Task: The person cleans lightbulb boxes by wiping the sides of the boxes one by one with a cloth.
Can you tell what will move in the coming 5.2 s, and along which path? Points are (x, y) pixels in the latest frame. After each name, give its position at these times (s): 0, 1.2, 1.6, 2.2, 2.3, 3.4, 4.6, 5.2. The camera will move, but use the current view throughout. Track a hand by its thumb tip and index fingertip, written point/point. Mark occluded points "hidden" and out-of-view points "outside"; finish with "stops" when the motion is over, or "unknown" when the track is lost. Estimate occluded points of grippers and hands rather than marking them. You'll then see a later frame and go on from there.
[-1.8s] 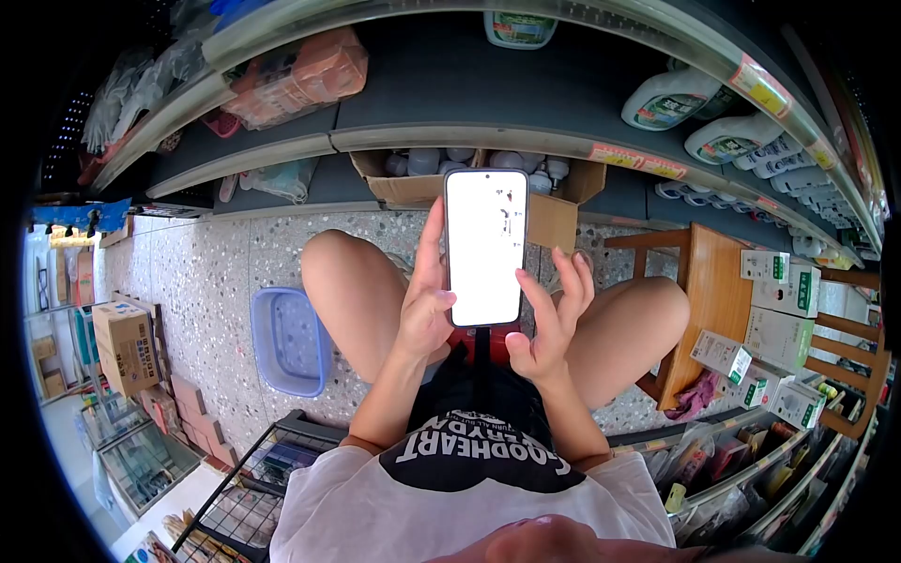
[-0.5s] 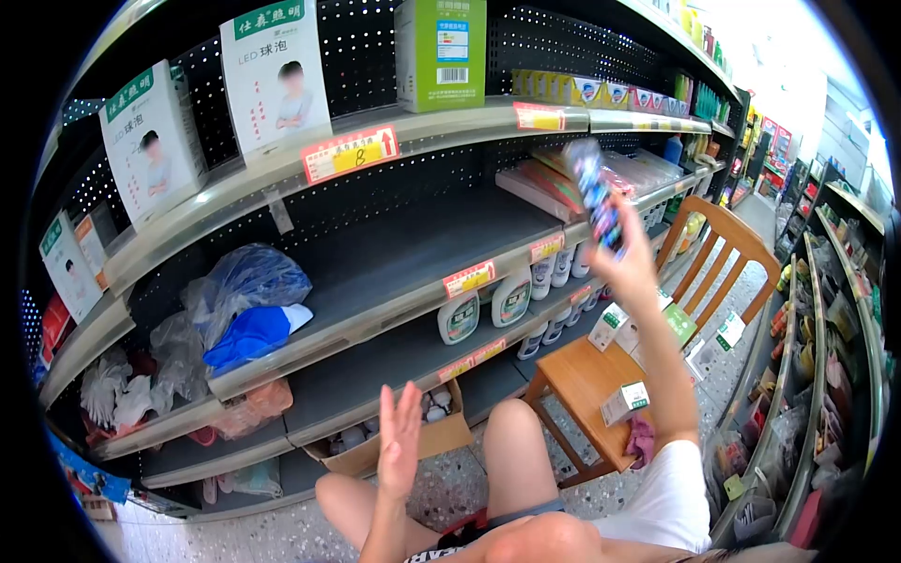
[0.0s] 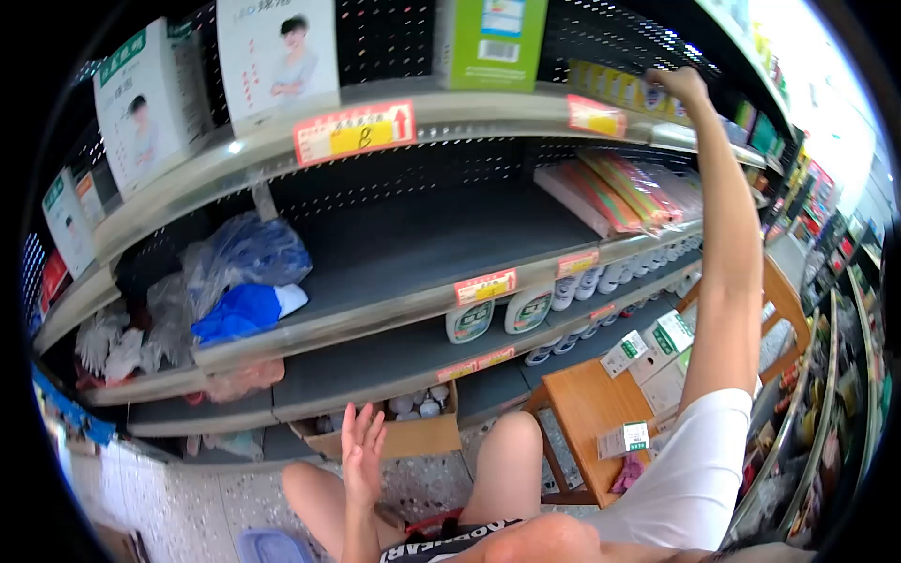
small white and green lightbulb box: (622, 441) (622, 441) (622, 441) (622, 441) (622, 441) (642, 456) stops
purple cloth: (626, 474) (626, 474) (626, 476) (621, 461) (619, 460) (654, 480) (651, 474) (636, 471)
left hand: (356, 446)/(350, 403) (486, 463)/(499, 449) (524, 459)/(535, 448) (615, 468)/(616, 418) (619, 463)/(620, 411) (631, 469)/(652, 441) (625, 463)/(642, 436) (627, 470)/(647, 444)
right hand: (646, 76)/(666, 86) (670, 445)/(682, 426) (634, 478)/(650, 462) (621, 480)/(632, 467) (620, 480)/(631, 465) (657, 484)/(665, 469) (653, 479)/(661, 461) (642, 477)/(649, 460)

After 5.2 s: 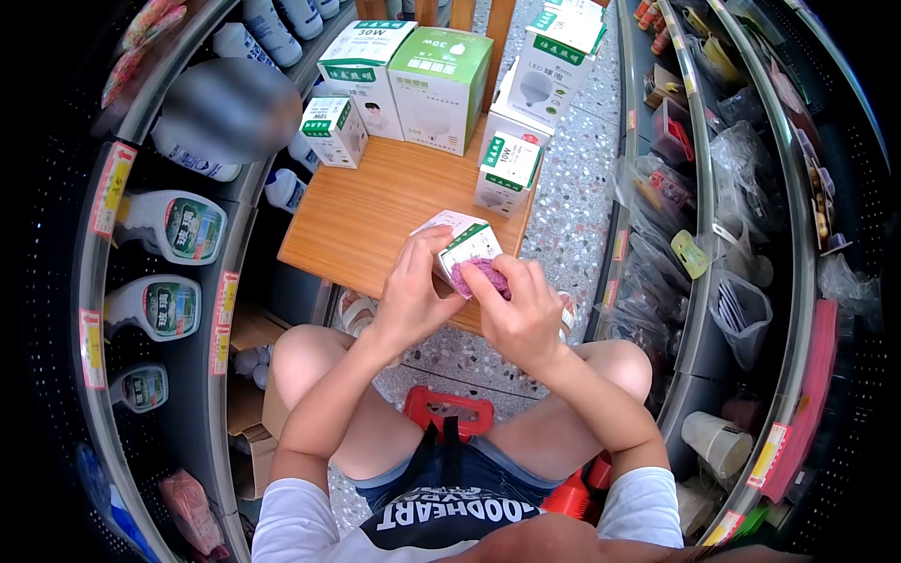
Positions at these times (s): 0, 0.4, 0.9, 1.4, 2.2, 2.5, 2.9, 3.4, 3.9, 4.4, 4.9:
small white and green lightbulb box: (460, 245) (459, 251) (462, 248) (465, 248) (451, 259) (450, 267) (473, 260) (469, 263) (474, 269) (481, 268) (475, 272)
purple cloth: (479, 276) (510, 255) (479, 279) (491, 270) (506, 290) (482, 286) (473, 295) (506, 275) (546, 252) (463, 297) (522, 255)
left hand: (461, 286)/(447, 237) (457, 285)/(443, 236) (464, 292)/(450, 242) (465, 295)/(461, 250) (459, 295)/(434, 238) (446, 298)/(420, 234) (454, 306)/(425, 255) (458, 306)/(428, 257) (460, 306)/(431, 260) (458, 315)/(440, 269) (458, 315)/(435, 267)
right hand: (487, 291)/(467, 267) (513, 266)/(500, 241) (488, 293)/(466, 273) (494, 283)/(477, 264) (509, 279)/(499, 257) (489, 299)/(478, 278) (475, 312)/(460, 292) (506, 288)/(497, 268) (551, 264)/(542, 245) (475, 313)/(456, 293) (526, 268)/(514, 247)

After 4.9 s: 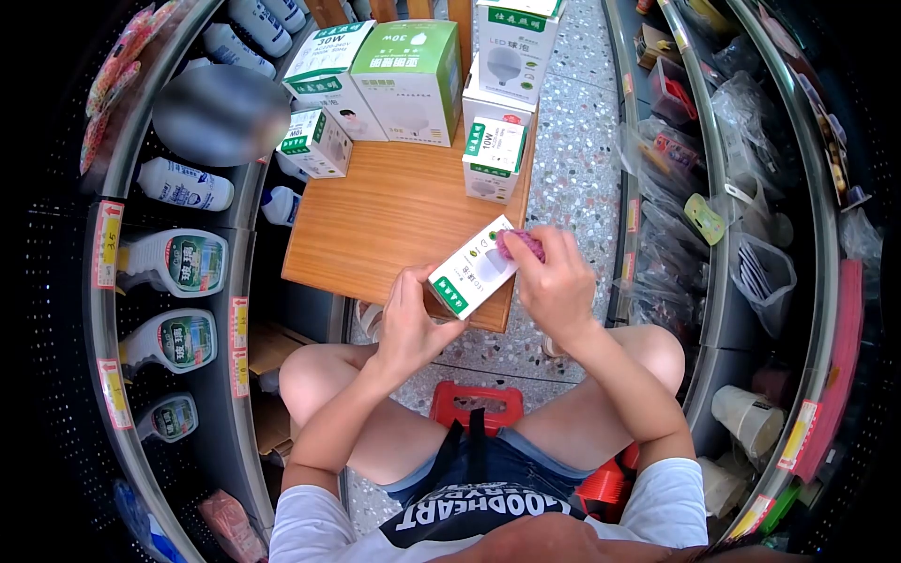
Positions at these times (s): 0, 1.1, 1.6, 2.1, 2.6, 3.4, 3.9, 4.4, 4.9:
purple cloth: (520, 245) (497, 250) (479, 274) (481, 271) (504, 251) (515, 242) (524, 235) (539, 265) (492, 300)
left hand: (463, 313)/(431, 268) (456, 320)/(435, 272) (464, 315)/(448, 271) (462, 315)/(445, 270) (467, 300)/(427, 256) (463, 293)/(424, 246) (460, 293)/(421, 246) (456, 289)/(418, 244) (470, 301)/(443, 244)
right hand: (526, 258)/(509, 237) (501, 267)/(489, 243) (480, 296)/(466, 275) (490, 286)/(466, 267) (510, 270)/(498, 247) (521, 256)/(503, 233) (533, 245)/(516, 226) (548, 276)/(534, 262) (505, 311)/(485, 297)

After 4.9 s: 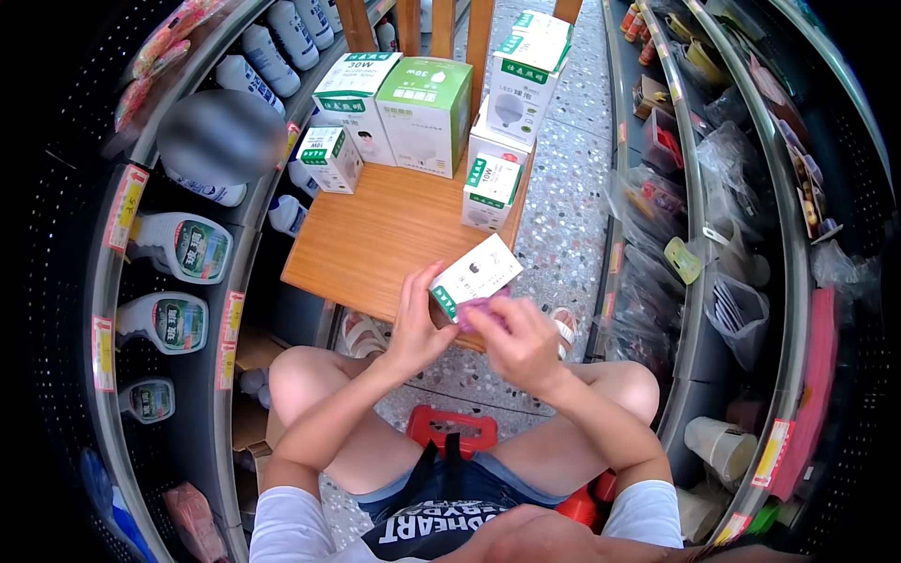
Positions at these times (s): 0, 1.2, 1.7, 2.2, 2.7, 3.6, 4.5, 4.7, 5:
purple cloth: (479, 314) (520, 274) (515, 275) (467, 309) (518, 273) (485, 296) (527, 248) (546, 248) (544, 275)
left hand: (457, 318)/(439, 262) (461, 322)/(436, 261) (463, 320)/(423, 260) (458, 325)/(443, 272) (458, 323)/(441, 272) (458, 326)/(450, 277) (456, 323)/(433, 264) (459, 323)/(427, 263) (451, 296)/(416, 258)
right hand: (489, 326)/(473, 311) (530, 277)/(516, 257) (530, 285)/(516, 266) (471, 326)/(458, 302) (521, 284)/(509, 263) (466, 326)/(449, 302) (526, 258)/(515, 240) (553, 254)/(544, 238) (556, 263)/(547, 248)

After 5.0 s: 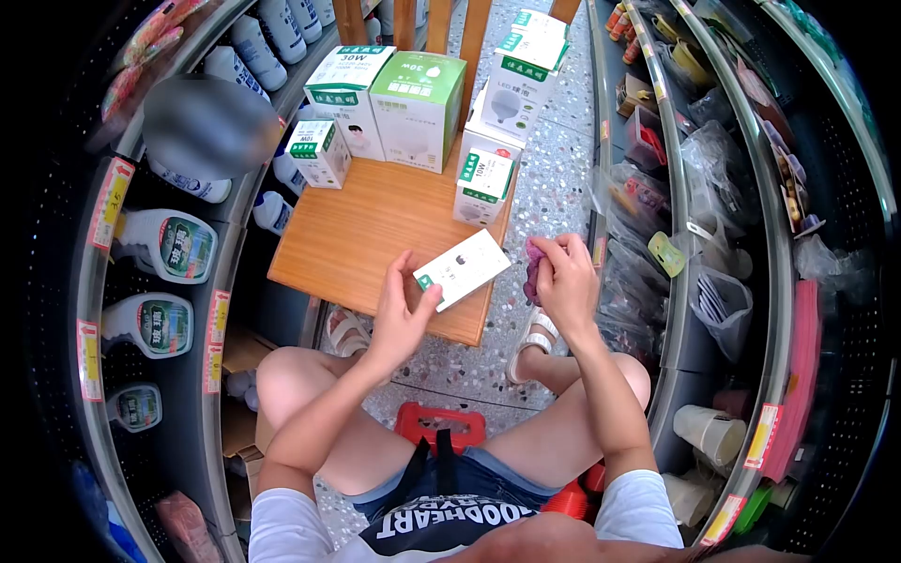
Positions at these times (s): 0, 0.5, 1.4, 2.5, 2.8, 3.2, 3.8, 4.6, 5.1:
purple cloth: (536, 269) (532, 271) (489, 283) (444, 302) (454, 290) (495, 261) (530, 271) (566, 235) (539, 280)
left hand: (444, 291)/(407, 253) (458, 315)/(422, 253) (449, 315)/(424, 254) (449, 314)/(423, 253) (449, 314)/(423, 253) (449, 313)/(424, 254) (455, 319)/(421, 255) (473, 305)/(452, 243) (459, 323)/(421, 263)
right hand: (548, 257)/(538, 242) (544, 269)/(536, 249) (494, 297)/(479, 278) (452, 315)/(436, 301) (461, 304)/(444, 288) (500, 276)/(486, 257) (553, 263)/(541, 243) (580, 215)/(577, 189) (552, 242)/(532, 230)

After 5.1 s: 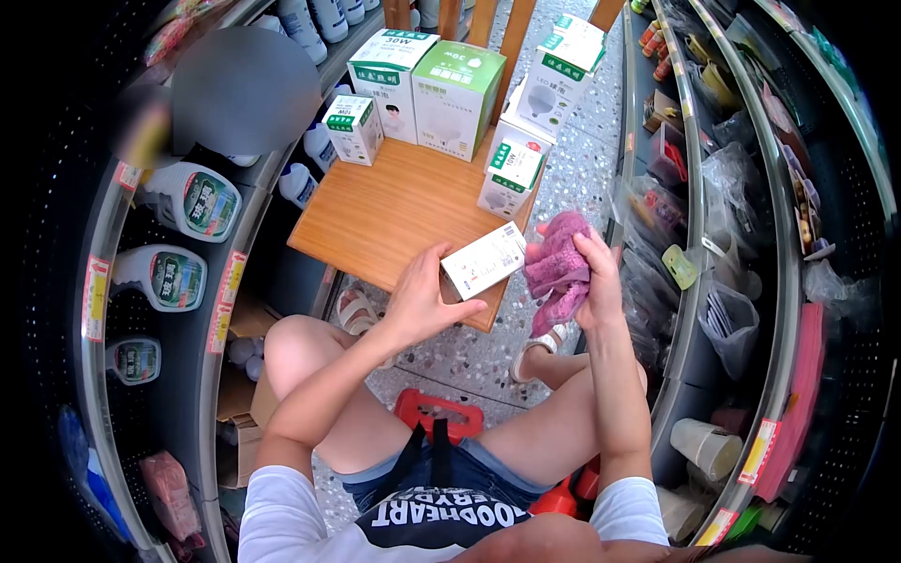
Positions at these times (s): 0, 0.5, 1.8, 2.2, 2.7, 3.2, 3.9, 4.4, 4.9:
purple cloth: (558, 269) (496, 279) (554, 274) (554, 274) (559, 278) (587, 254) (592, 267) (567, 274) (507, 285)
left hand: (474, 305)/(444, 243) (472, 309)/(462, 260) (464, 296)/(441, 256) (464, 297)/(439, 255) (469, 297)/(442, 253) (464, 286)/(445, 251) (465, 286)/(447, 250) (462, 300)/(460, 258) (461, 307)/(433, 242)
right hand: (574, 233)/(556, 220) (478, 301)/(469, 280) (559, 246)/(555, 232) (562, 242)/(555, 231) (565, 246)/(560, 235) (603, 234)/(603, 215) (601, 240)/(601, 222) (570, 250)/(571, 233) (480, 311)/(471, 294)

